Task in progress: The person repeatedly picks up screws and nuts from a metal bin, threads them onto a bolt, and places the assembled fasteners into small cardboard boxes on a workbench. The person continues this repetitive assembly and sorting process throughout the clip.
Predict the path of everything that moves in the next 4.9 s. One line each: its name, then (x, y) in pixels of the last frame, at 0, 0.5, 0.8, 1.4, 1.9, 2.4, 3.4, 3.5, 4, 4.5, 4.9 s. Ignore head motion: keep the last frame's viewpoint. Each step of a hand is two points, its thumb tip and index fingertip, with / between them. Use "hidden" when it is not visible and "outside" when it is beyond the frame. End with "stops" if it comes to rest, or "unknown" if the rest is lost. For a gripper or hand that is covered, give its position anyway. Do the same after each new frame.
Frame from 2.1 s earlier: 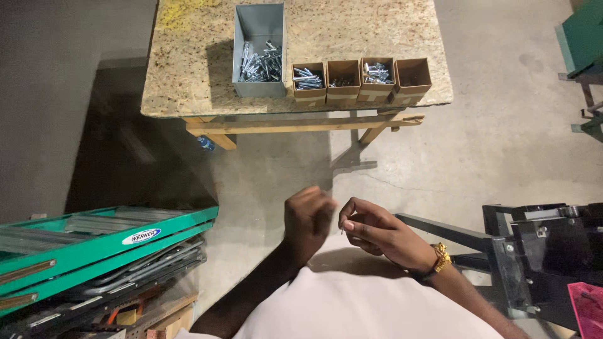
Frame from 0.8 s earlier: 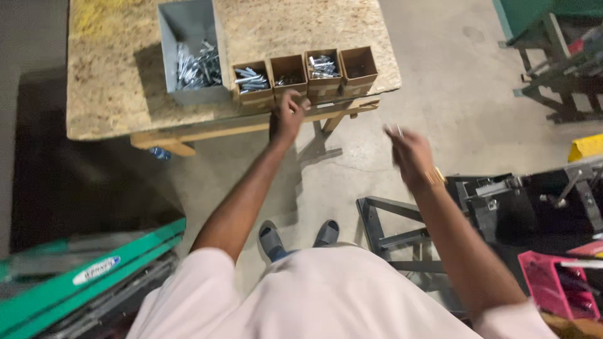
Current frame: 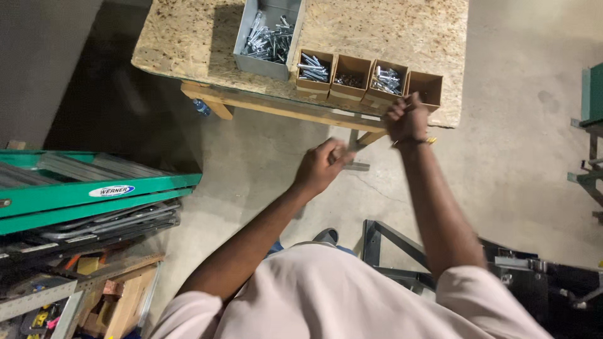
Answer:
steel anchor bolt: (345, 153) (372, 130) (334, 98) (310, 79) hidden hidden hidden hidden hidden hidden hidden
metal anchor sleeve: hidden (387, 120) (394, 109) (405, 94) (394, 83) hidden hidden hidden hidden hidden hidden
steel anchor bolt: hidden hidden hidden hidden hidden hidden hidden hidden (295, 69) (282, 187) (297, 199)
left hand: (353, 156)/(344, 151) (367, 137)/(357, 144) (321, 103)/(318, 110) (310, 84)/(301, 78) (269, 85)/(262, 79) (267, 52)/(272, 57) (280, 49)/(271, 57) (280, 49)/(272, 56) (269, 83)/(304, 60) (256, 169)/(248, 160) (274, 196)/(273, 194)
right hand: (412, 90)/(406, 98) (400, 111)/(386, 115) (450, 120)/(437, 123) (393, 90)/(398, 83) (394, 90)/(391, 74) (365, 116)/(357, 97) (366, 168)/(359, 153) (366, 169)/(360, 154) (344, 147)/(346, 132) (297, 199)/(284, 204) (312, 205)/(299, 212)

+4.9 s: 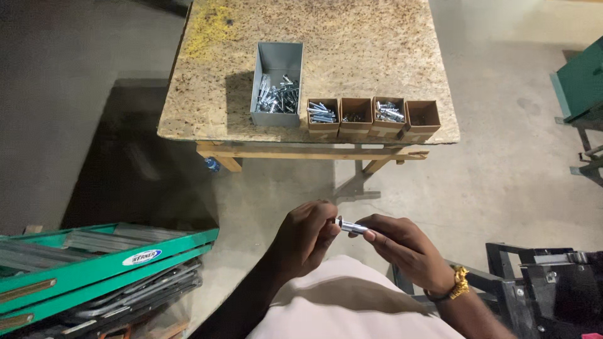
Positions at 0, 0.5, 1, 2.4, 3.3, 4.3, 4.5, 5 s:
steel anchor bolt: (351, 227) (362, 231) (356, 229) (354, 233) (337, 242) (405, 234) (420, 236) (436, 235)
left hand: (337, 226)/(330, 226) (348, 230)/(336, 233) (341, 226)/(340, 229) (351, 227)/(335, 233) (319, 226)/(309, 245) (351, 103)/(336, 117) (356, 98)/(340, 107) (339, 114)/(344, 117)
right hand: (365, 231)/(351, 240) (371, 230)/(361, 237) (370, 227)/(364, 236) (363, 231)/(365, 244) (345, 241)/(348, 252) (417, 236)/(414, 248) (431, 240)/(426, 250) (450, 238)/(439, 246)

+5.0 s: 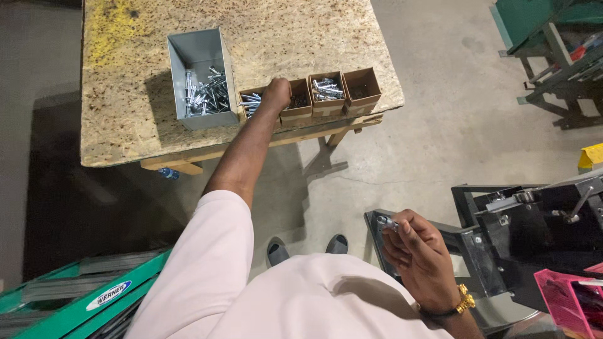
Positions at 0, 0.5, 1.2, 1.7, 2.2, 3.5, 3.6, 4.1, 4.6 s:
steel anchor bolt: (388, 223) (415, 228) (376, 195) (391, 186) (415, 193) (255, 98) (253, 97) hidden hidden
metal anchor sleeve: hidden hidden (369, 191) (311, 107) (328, 86) hidden hidden hidden hidden
left hand: (285, 97)/(290, 99) (359, 95)/(366, 89) (372, 202)/(371, 186) (308, 112)/(306, 106) (345, 98)/(339, 87) (277, 111)/(268, 101) (273, 109)/(261, 99) (226, 103)/(231, 91) (217, 91)/(218, 90)
right hand: (401, 224)/(393, 234) (426, 231)/(414, 239) (393, 187)/(369, 186) (410, 189)/(396, 186) (434, 192)/(422, 195) (347, 195)/(334, 195) (344, 194)/(330, 195) (321, 206)/(306, 209) (369, 256)/(357, 249)

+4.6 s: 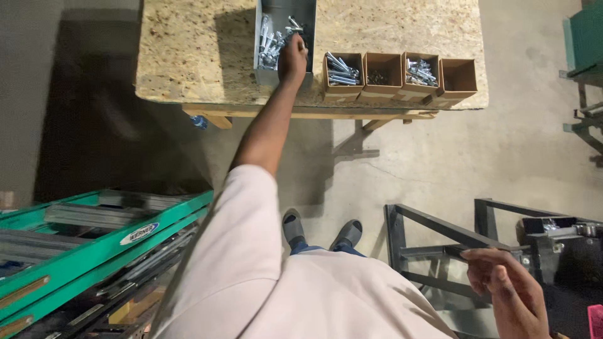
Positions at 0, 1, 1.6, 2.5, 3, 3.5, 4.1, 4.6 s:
steel anchor bolt: hidden (441, 275) (457, 246) (450, 276) (442, 278) (439, 277) (439, 293) (435, 286)
small steel hex nut: hidden (476, 270) (457, 243) (449, 275) (440, 277) (437, 275) hidden hidden
flat steel washer: hidden (468, 270) (456, 246) (442, 271) (438, 272) (434, 272) (429, 285) hidden
left hand: (301, 49)/(303, 47) (414, 292)/(413, 274) (453, 264)/(456, 239) (466, 297)/(448, 274) (461, 310)/(442, 270) (447, 302)/(442, 274) (471, 338)/(428, 291) (437, 297)/(434, 290)
right hand: (498, 270)/(467, 256) (462, 282)/(454, 269) (473, 251)/(456, 233) (458, 271)/(458, 266) (447, 270)/(447, 270) (440, 267)/(434, 266) (434, 276)/(431, 279) (435, 271)/(430, 274)

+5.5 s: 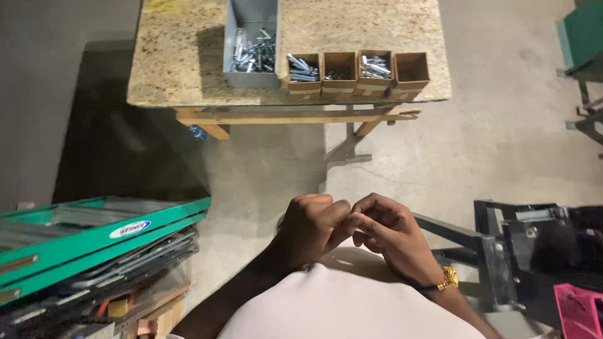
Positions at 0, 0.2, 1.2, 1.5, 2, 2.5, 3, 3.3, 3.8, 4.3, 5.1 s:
steel anchor bolt: (369, 230) (375, 231) (363, 206) (356, 209) (403, 222) (466, 225) (463, 192) (471, 211) (469, 199) (403, 163) (361, 158)
flat steel washer: hidden hidden (359, 204) (352, 206) (398, 219) (462, 223) (465, 190) hidden hidden hidden hidden
left hand: (359, 217)/(335, 225) (376, 216)/(346, 223) (333, 180)/(334, 205) (315, 146)/(317, 148) (344, 78)/(345, 77) (340, 64)/(343, 53) (457, 185)/(471, 186) (408, 87)/(410, 91) (452, 176)/(458, 158) (414, 198)/(412, 135) (358, 164)/(353, 148)
right hand: (354, 216)/(355, 223) (373, 214)/(370, 224) (350, 214)/(364, 204) (347, 209)/(355, 197) (393, 226)/(397, 215) (461, 227)/(461, 217) (462, 197)/(450, 187) (477, 208)/(466, 195) (476, 193)/(462, 183) (410, 153)/(394, 157) (385, 148)/(383, 141)

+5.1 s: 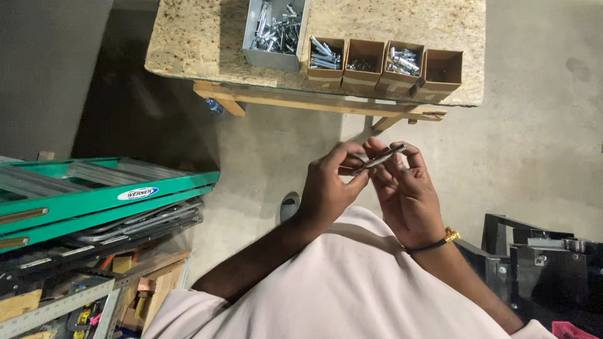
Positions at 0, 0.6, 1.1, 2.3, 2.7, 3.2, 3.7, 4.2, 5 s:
steel anchor bolt: (369, 164) (338, 71) hidden hidden hidden hidden hidden hidden hidden
metal anchor sleeve: (388, 154) (466, 159) (422, 81) hidden hidden hidden hidden hidden hidden
steel sleeve anchor with nut: hidden hidden hidden hidden hidden hidden hidden (324, 95) (373, 133)
left hand: (365, 170)/(363, 152) (329, 73)/(331, 69) (327, 95)/(325, 92) (271, 115)/(270, 111) (269, 71)/(267, 68) (279, 46)/(281, 49) (272, 40)/(274, 41) (323, 97)/(320, 91) (350, 141)/(351, 135)
right hand: (397, 158)/(396, 149) (475, 160)/(480, 151) (412, 88)/(413, 83) (383, 74)/(399, 55) (388, 76)/(403, 58) (380, 79)/(382, 57) (367, 79)/(366, 57) (335, 80)/(326, 71) (381, 124)/(382, 129)

